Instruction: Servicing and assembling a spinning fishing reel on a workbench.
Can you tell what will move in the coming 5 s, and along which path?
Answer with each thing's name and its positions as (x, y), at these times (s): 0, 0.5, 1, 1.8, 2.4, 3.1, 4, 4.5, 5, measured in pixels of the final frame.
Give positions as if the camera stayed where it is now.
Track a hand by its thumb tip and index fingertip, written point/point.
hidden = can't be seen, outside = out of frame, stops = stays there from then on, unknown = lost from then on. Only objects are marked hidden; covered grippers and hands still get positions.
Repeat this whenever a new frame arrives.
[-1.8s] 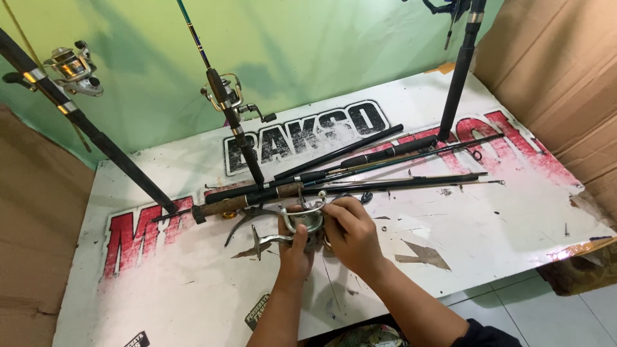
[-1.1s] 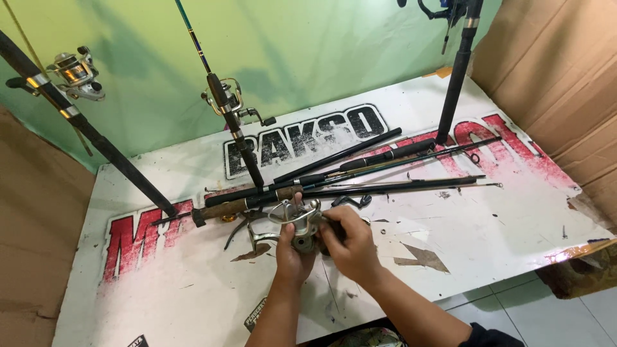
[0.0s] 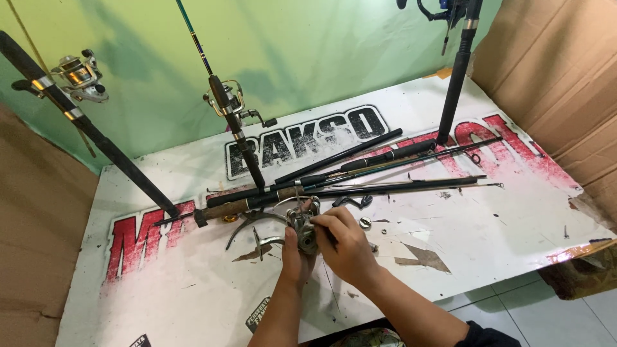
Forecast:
gray cleaning cloth: (326, 235) (324, 240) (319, 246) (322, 242) (319, 246) (316, 246) (317, 242) (309, 241) (310, 245)
right hand: (318, 225)/(312, 220) (316, 236)/(312, 227) (312, 240)/(306, 232) (314, 232)/(309, 230) (311, 237)/(307, 235) (315, 235)/(309, 227) (317, 233)/(310, 224) (310, 240)/(303, 235) (308, 243)/(299, 237)

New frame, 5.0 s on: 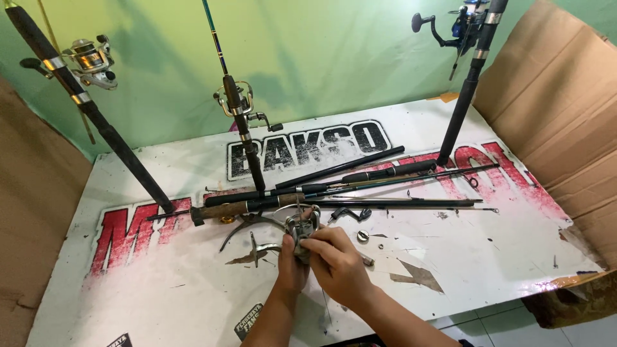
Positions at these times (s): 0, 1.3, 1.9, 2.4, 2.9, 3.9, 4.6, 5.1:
silver spinning reel body: (299, 234) (300, 238) (285, 232) (289, 242) (287, 238) (291, 242) stops
gray cleaning cloth: (312, 254) (327, 249) (320, 256) (315, 260) (315, 256) (313, 255) (318, 254) (310, 245)
left hand: (286, 236)/(311, 211) (287, 241)/(310, 216) (291, 241)/(298, 215) (288, 247)/(298, 217) (293, 244)/(297, 213) (294, 244)/(300, 220) (298, 245)/(309, 219) (280, 249)/(301, 231)
right hand: (310, 251)/(302, 244) (320, 244)/(317, 234) (293, 270)/(295, 263) (313, 280)/(315, 275) (345, 256)/(345, 256) (311, 254)/(308, 248) (315, 244)/(310, 239) (310, 238)/(303, 233)

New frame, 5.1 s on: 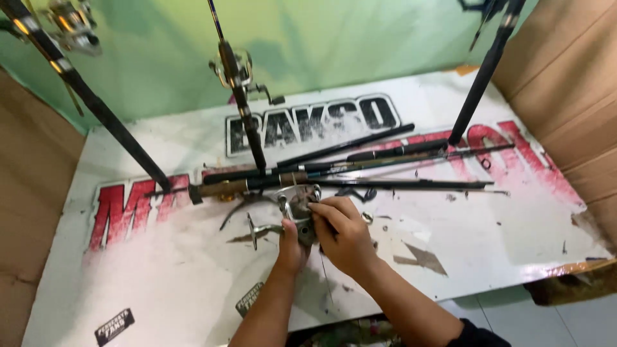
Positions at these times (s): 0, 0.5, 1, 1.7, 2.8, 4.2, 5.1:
silver spinning reel body: (298, 212) (295, 220) (289, 213) (270, 212) (276, 207) (283, 213) (285, 212)
black reel spool: hidden hidden hidden (306, 223) (326, 191) (316, 192) (320, 193)
gray cleaning cloth: (316, 220) (314, 211) (319, 220) (376, 194) (387, 211) stops
left hand: (283, 220)/(305, 202) (276, 228)/(305, 201) (266, 218)/(296, 196) (264, 206)/(262, 193) (272, 205)/(268, 198) (297, 222)/(288, 209) (299, 220)/(289, 208)
right hand: (316, 212)/(309, 206) (314, 217)/(309, 212) (311, 227)/(305, 221) (371, 206)/(370, 197) (330, 193)/(331, 171) (323, 200)/(317, 177) (325, 198)/(320, 175)

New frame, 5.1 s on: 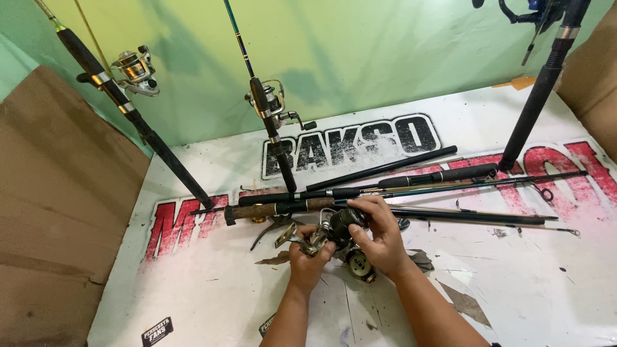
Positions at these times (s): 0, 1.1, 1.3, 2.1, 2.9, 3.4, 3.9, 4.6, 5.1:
black reel spool: (347, 224) (341, 219) (343, 218) (346, 221) (350, 228) (344, 226) (345, 225) (344, 222) (337, 234)
left hand: (330, 246)/(320, 233) (329, 249)/(306, 224) (330, 245)/(309, 221) (330, 243)/(300, 214) (331, 244)/(303, 218) (326, 240)/(300, 216) (326, 239)/(302, 215) (326, 239)/(313, 218) (310, 239)/(307, 226)
right hand: (353, 229)/(348, 205) (348, 230)/(346, 204) (350, 230)/(350, 203) (347, 233)/(346, 204) (343, 242)/(340, 213) (345, 241)/(342, 211) (344, 239)/(347, 201) (338, 234)/(350, 208) (327, 246)/(340, 216)

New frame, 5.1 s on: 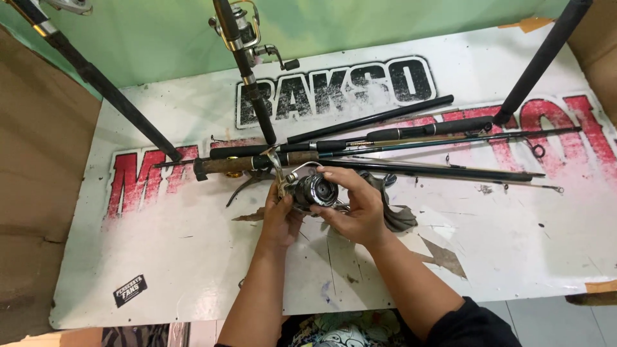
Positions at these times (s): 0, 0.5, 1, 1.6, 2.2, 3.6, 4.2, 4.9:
silver spinning reel body: (293, 188) (288, 193) (287, 191) (286, 190) (286, 190) (292, 190) (283, 185) (280, 185)
black reel spool: (319, 190) (316, 197) (317, 193) (317, 190) (309, 196) (318, 189) (300, 182) (290, 174)
left hand: (289, 193)/(286, 179) (290, 202)/(281, 182) (292, 201)/(284, 181) (293, 202)/(281, 180) (281, 201)/(279, 180) (309, 209)/(295, 180) (295, 199)/(280, 177) (290, 192)/(273, 176)
right hand: (308, 207)/(324, 174) (306, 212)/(323, 182) (306, 207)/(328, 180) (307, 206)/(329, 181) (305, 213)/(314, 177) (318, 203)/(317, 171) (310, 202)/(315, 160) (323, 193)/(317, 192)

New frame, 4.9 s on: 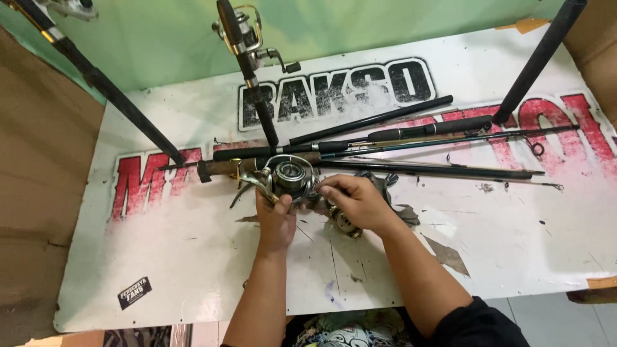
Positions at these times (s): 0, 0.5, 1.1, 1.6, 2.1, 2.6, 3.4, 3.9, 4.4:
silver spinning reel body: (281, 185) (289, 188) (303, 195) (300, 191) (289, 185) (285, 180) (253, 176) (241, 182) (244, 177)
black reel spool: (291, 174) (299, 175) (325, 193) (321, 179) (308, 168) (303, 165) (263, 160) (247, 167) (249, 164)
left hand: (290, 193)/(273, 177) (296, 193)/(284, 175) (320, 211)/(307, 183) (326, 200)/(303, 180) (310, 189)/(288, 174) (308, 183)/(283, 168) (266, 174)/(243, 168) (240, 186)/(236, 167) (239, 181)/(237, 162)
right hand: (325, 192)/(318, 192) (338, 181)/(339, 171) (336, 206)/(335, 202) (307, 212)/(312, 198) (350, 192)/(339, 194) (364, 201)/(349, 191) (364, 210)/(364, 199) (337, 238)/(355, 245) (354, 212)/(357, 226)

